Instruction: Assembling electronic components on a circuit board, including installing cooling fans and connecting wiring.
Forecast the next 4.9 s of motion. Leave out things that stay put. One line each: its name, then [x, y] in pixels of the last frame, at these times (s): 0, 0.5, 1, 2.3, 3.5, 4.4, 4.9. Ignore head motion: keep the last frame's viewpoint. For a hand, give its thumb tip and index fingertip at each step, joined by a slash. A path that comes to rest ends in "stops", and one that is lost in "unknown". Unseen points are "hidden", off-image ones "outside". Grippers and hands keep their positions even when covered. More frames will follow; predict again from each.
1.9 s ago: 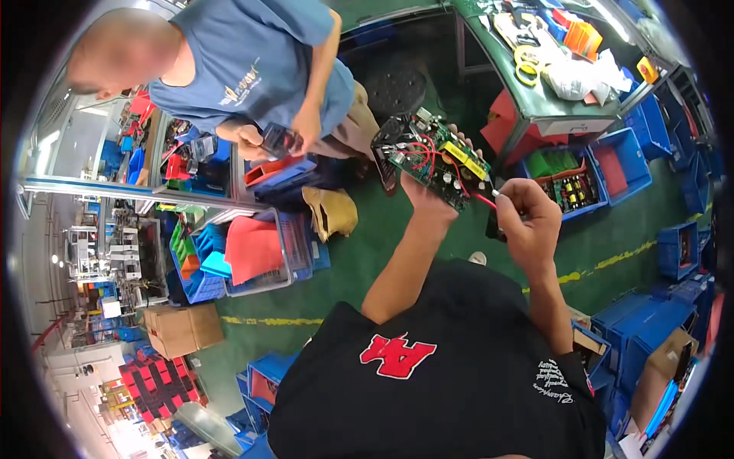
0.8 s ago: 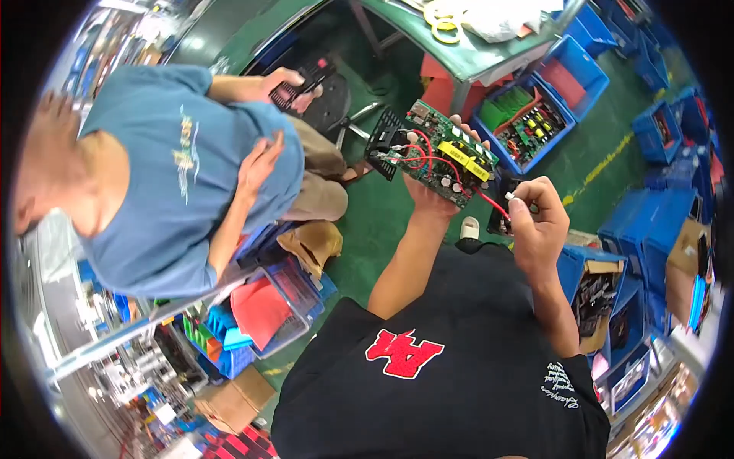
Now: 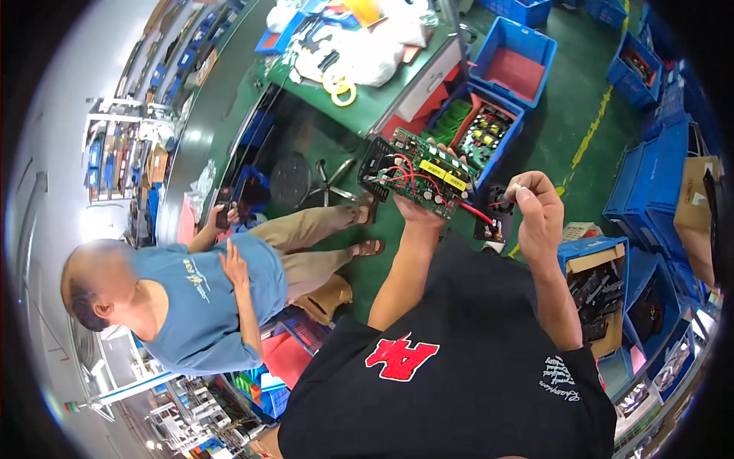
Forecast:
green circuit board with wired fan panel: [430, 174] [566, 107] [620, 26] hidden outside outside outside
left hand: [391, 169]/[428, 137] [536, 83]/[561, 82] [602, 13]/[620, 21] outside outside outside outside
right hand: [524, 189]/[518, 187] [624, 145]/[619, 133] [666, 78]/[666, 73] unknown

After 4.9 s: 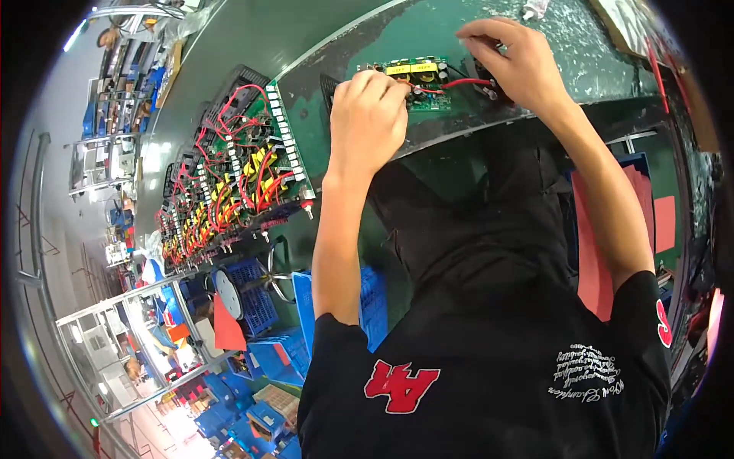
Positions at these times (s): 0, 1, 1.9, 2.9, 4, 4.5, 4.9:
green circuit board with wired fan panel: [411, 85] [440, 62] [429, 68] [391, 60] hidden hidden [442, 61]
left hand: [404, 103]/[409, 86] [447, 74]/[442, 63] [420, 80]/[389, 47] [424, 91]/[395, 71] [433, 107]/[410, 96] [429, 111]/[408, 104] [429, 82]/[403, 78]
right hand: [473, 42]/[466, 32] [485, 89]/[469, 75] [476, 84]/[462, 74] [487, 85]/[477, 75] [483, 87]/[466, 76] [487, 95]/[478, 85] [562, 78]/[563, 53]

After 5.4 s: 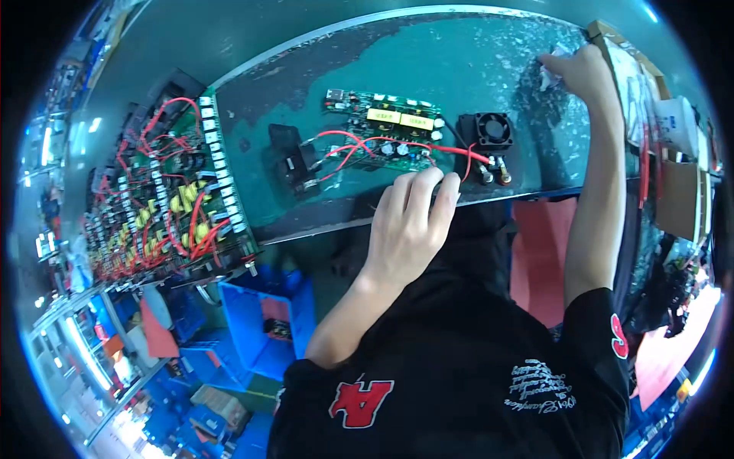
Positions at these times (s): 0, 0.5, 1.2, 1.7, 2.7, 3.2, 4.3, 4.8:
green circuit board with wired fan panel: [388, 131] [386, 128] [413, 133] [411, 131] [461, 168] [407, 128] [420, 126] [418, 131]
white and red glue tube: [553, 71] [599, 156] [549, 202] [539, 210] [505, 232] [487, 178] [523, 174] [521, 174]
left hand: [449, 194]/[454, 174] [436, 180]/[443, 164] [407, 148]/[396, 138] [406, 144]/[391, 128] [542, 187]/[550, 102] [532, 108]/[456, 42] [421, 169]/[454, 147] [432, 160]/[453, 148]
right hand: [547, 53]/[575, 73] [609, 148]/[586, 135] [548, 205]/[533, 184] [538, 214]/[527, 198] [501, 222]/[501, 213] [481, 161]/[497, 151] [506, 164]/[516, 145] [502, 168]/[513, 145]

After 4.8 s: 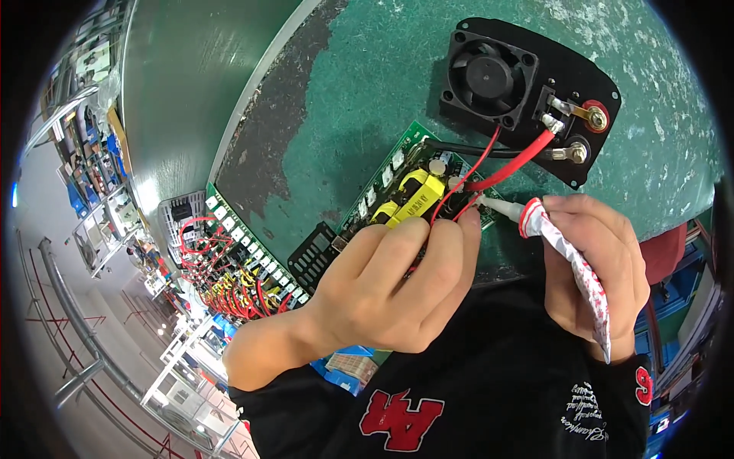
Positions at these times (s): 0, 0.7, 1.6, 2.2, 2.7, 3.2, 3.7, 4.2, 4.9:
white and red glue tube: [571, 259] [577, 252] [588, 242] [590, 240] [586, 246] [594, 248] [582, 250] [573, 260] [693, 157]
left hand: [442, 233]/[465, 219] [450, 231]/[463, 213] [463, 233]/[458, 205] [467, 233]/[461, 203] [465, 232]/[459, 206] [467, 233]/[459, 205] [465, 236]/[457, 210] [463, 233]/[454, 209] [444, 244]/[458, 231]
right hand: [549, 232]/[563, 206] [549, 220]/[560, 197] [559, 211]/[562, 195] [559, 211]/[561, 195] [557, 211]/[561, 199] [551, 216]/[567, 205] [558, 214]/[563, 206] [556, 221]/[559, 215] [680, 144]/[698, 125]

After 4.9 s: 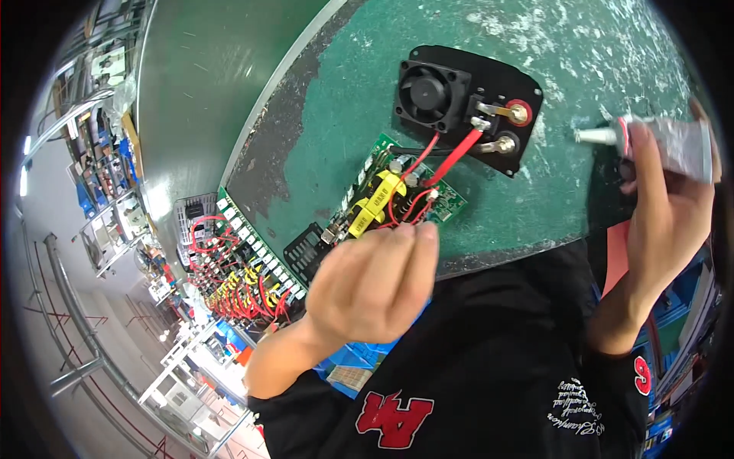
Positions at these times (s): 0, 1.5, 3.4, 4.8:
green circuit board with wired fan panel: [388, 202] [292, 233] [285, 268] [285, 268]
white and red glue tube: [659, 143] [644, 87] stops
left hand: [411, 235]/[420, 222] [314, 261]/[312, 249] [287, 317]/[485, 252] [469, 243]/[387, 219]
right hand: [641, 130]/[663, 110] [357, 264]/[380, 234] unknown

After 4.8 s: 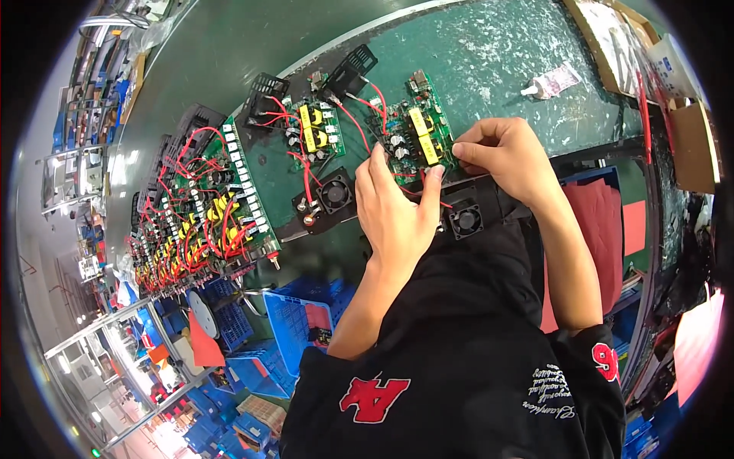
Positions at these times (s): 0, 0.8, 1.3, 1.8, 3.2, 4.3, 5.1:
right hand: [461, 148]/[465, 151] [461, 128]/[461, 133] [457, 132]/[461, 136] [451, 116]/[457, 121] [461, 136]/[463, 132] [460, 133]/[462, 132] [456, 111]/[461, 111]

